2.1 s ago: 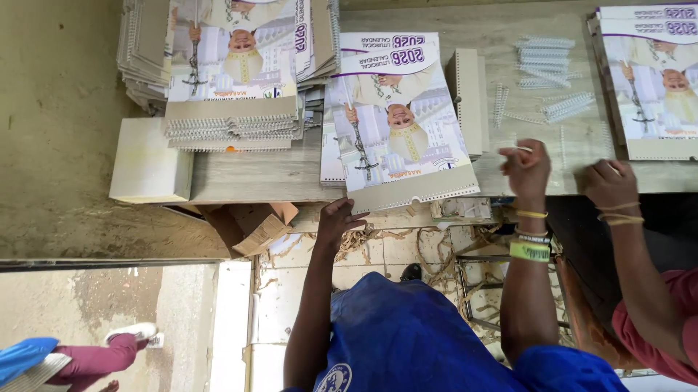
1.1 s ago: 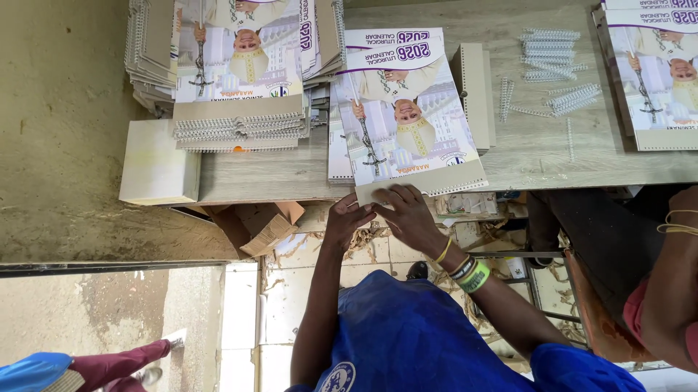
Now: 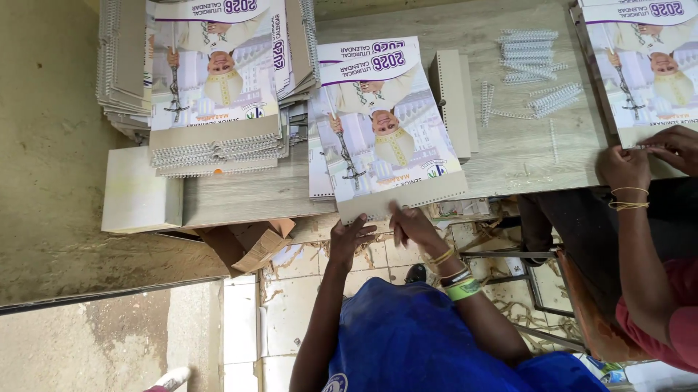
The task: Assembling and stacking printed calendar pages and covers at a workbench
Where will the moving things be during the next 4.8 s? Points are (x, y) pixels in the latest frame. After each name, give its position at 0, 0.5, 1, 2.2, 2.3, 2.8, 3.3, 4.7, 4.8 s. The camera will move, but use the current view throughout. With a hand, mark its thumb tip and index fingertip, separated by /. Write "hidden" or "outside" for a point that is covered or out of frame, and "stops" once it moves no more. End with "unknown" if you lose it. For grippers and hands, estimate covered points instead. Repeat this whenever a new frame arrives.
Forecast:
2026 calendar with cardboard strip: (390, 139) (381, 142) (383, 144) (386, 142) (384, 142) (382, 142) (383, 140) (308, 52) (233, 16)
white binding wire: (369, 219) (356, 221) (357, 223) (353, 221) (352, 222) (350, 222) (351, 219) hidden hidden
white binding wire: (553, 140) (537, 143) (448, 205) (413, 224) (435, 226) (423, 219) (428, 212) hidden hidden
left hand: (365, 214)/(362, 214) (349, 216)/(354, 222) (395, 204)/(406, 209) (397, 208)/(401, 218) (395, 207)/(399, 212) (397, 210)/(397, 213) (402, 214)/(394, 217) (249, 184)/(255, 201) (184, 146)/(194, 158)
right hand: (394, 207)/(393, 231) (531, 152)/(556, 156) (446, 205)/(446, 206) (404, 224)/(399, 227) (413, 219)/(406, 222) (407, 216)/(407, 211) (416, 214)/(413, 223) (370, 160)/(354, 186) (312, 126)/(301, 154)

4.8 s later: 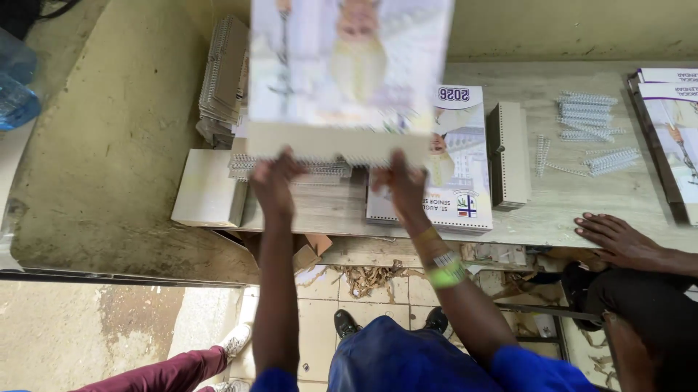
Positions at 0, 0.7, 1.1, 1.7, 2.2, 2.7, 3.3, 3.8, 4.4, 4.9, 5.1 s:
2026 calendar with cardboard strip: (349, 49) (298, 99) stops
2026 calendar pages: (436, 161) (436, 161) (439, 153) (441, 161) (441, 184) (445, 185) (446, 185) (446, 186) (442, 182) (447, 185) (447, 184)
grey punched cardboard strip: hidden hidden (516, 150) (516, 150) (518, 144) (516, 144) (514, 142) (524, 147) (446, 249) stops
left hand: (284, 151)/(288, 163) (429, 213)/(429, 194) (443, 216)/(443, 212) (432, 208)/(446, 197) (438, 255)/(448, 244) (446, 261)/(456, 250) (448, 263)/(454, 253) (448, 266)/(451, 253) (382, 242)/(385, 250) (382, 245)/(390, 250) (383, 243)/(392, 249)
right hand: (398, 148)/(382, 172) (372, 246)/(368, 250) (450, 250)/(441, 251) (533, 205)/(523, 203) (512, 203)/(510, 182) (511, 198)/(508, 183) (494, 195)/(509, 187) (515, 179)/(532, 181) (511, 268)/(494, 243) (502, 266)/(484, 242) (500, 264)/(482, 240)

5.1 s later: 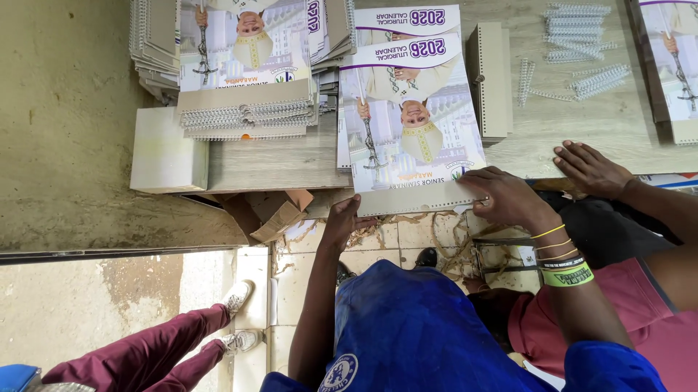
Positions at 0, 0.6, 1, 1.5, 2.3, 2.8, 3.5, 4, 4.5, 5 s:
2026 calendar pages: (414, 124) (413, 125) (415, 120) (416, 121) (416, 122) (415, 120) (427, 110) stops
grey punched cardboard strip: (420, 198) (402, 200) (422, 192) (423, 193) (424, 193) (422, 192) (438, 182) (435, 180) stops
white binding wire: hidden hidden hidden (555, 89) (547, 96) (565, 101) (412, 198) (399, 200) stops
left hand: (358, 194)/(369, 199) (357, 194)/(367, 200) (356, 189)/(364, 195) (359, 193)/(366, 196) (359, 189)/(368, 196) (360, 190)/(368, 196) (371, 182)/(379, 186) (369, 181)/(380, 186) (384, 195)/(382, 182) (384, 193)/(382, 182)
right hand: (477, 204)/(459, 182) (453, 213)/(430, 196) (549, 181)/(509, 198) (597, 55)/(581, 40) (552, 97)/(549, 98) (567, 88)/(561, 90) (409, 189)/(405, 198) (385, 198)/(392, 197) (404, 184)/(423, 183) (410, 190)/(414, 201)

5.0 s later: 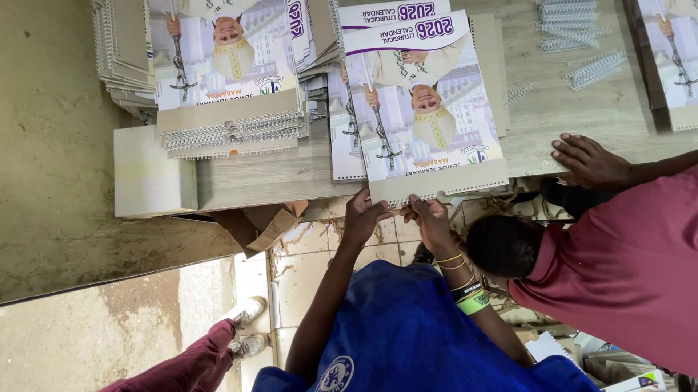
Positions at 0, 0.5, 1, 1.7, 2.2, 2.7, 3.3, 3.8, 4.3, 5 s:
2026 calendar pages: (424, 109) (425, 107) (415, 109) (413, 107) (412, 107) (406, 106) (412, 108) (408, 113) stops
grey punched cardboard strip: (438, 184) (437, 181) (419, 184) (419, 184) (417, 184) (414, 184) (414, 186) stops
white binding wire: (399, 206) (398, 200) (380, 200) (378, 203) (377, 203) (374, 202) stops
white binding wire: (519, 93) (519, 93) (519, 93) (642, 52) (567, 45) (523, 40) outside (469, 246) (447, 203) (454, 201)
left hand: (386, 201)/(383, 189) (383, 195)/(379, 189) (383, 194)/(385, 200) (382, 197)/(385, 201) (381, 196)/(383, 206) (377, 195)/(377, 206) (377, 194)/(380, 202) (415, 193)/(421, 191) (416, 193)/(421, 196) (426, 195)/(424, 198)
right hand: (413, 197)/(418, 207) (428, 182)/(425, 204) (505, 131)/(488, 141) (613, 50)/(608, 47) (541, 108)/(543, 101) (518, 60)/(524, 60) (557, 21)/(560, 44) (444, 241)/(436, 259) (437, 201)/(435, 201) (451, 193)/(449, 206)

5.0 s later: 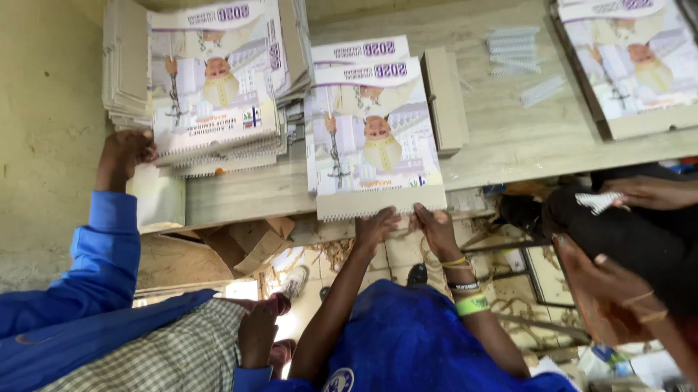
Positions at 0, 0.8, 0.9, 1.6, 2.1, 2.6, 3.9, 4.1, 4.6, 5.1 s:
2026 calendar pages: (375, 137) (380, 133) (379, 134) (382, 132) (381, 131) (389, 128) (407, 165) (415, 162) (410, 164) (434, 118)
grey punched cardboard strip: (381, 203) (385, 200) (383, 201) (390, 198) (386, 198) (393, 194) (412, 226) (419, 224) (418, 233) (435, 225)
left hand: (394, 207)/(395, 211) (400, 205)/(399, 211) (401, 207)/(400, 214) (397, 204)/(401, 215) (372, 201)/(377, 214) (379, 201)/(387, 212) (382, 231)/(376, 236) (382, 235)/(387, 257) (378, 245)/(378, 252) (390, 233)/(400, 251)
right hand: (416, 205)/(416, 216) (430, 200)/(427, 199) (429, 202)/(427, 202) (434, 192)/(432, 207) (432, 197)/(428, 210) (438, 198)/(437, 209) (454, 224)/(447, 250) (465, 227)/(449, 251) (457, 231)/(452, 256) (475, 229)/(467, 238)

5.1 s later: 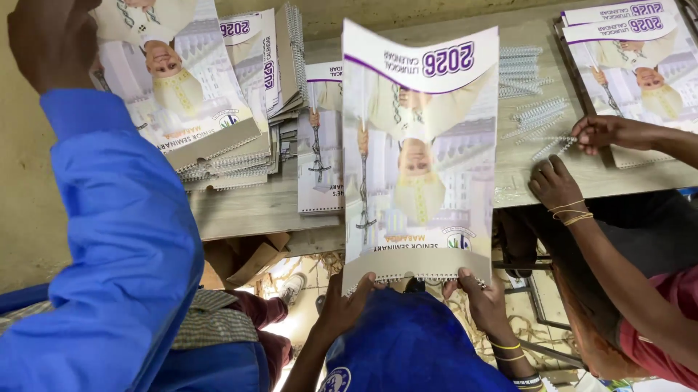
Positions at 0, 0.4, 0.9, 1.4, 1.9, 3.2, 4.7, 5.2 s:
2026 calendar pages: (418, 158) (328, 103) (220, 100) (213, 96) stops
2026 calendar pages: (322, 136) (322, 136) (322, 136) (322, 136) (364, 138) (342, 131) (394, 148) (366, 164)
grey punched cardboard strip: (417, 267) (333, 195) (219, 158) (213, 154) stops
left hand: (372, 271)/(383, 288) (290, 203)/(280, 211) (236, 185)/(210, 189) (304, 203)/(303, 196) (378, 211)/(380, 205) (305, 139)/(313, 138) (330, 188)/(331, 189) (324, 214)/(323, 208)
right hand: (460, 268)/(453, 275) (393, 194)/(395, 175) (258, 145)/(262, 138) (271, 145)/(273, 157) (445, 178)/(435, 176) (380, 212)/(368, 203) (455, 181)/(449, 176) (427, 156)/(437, 138)

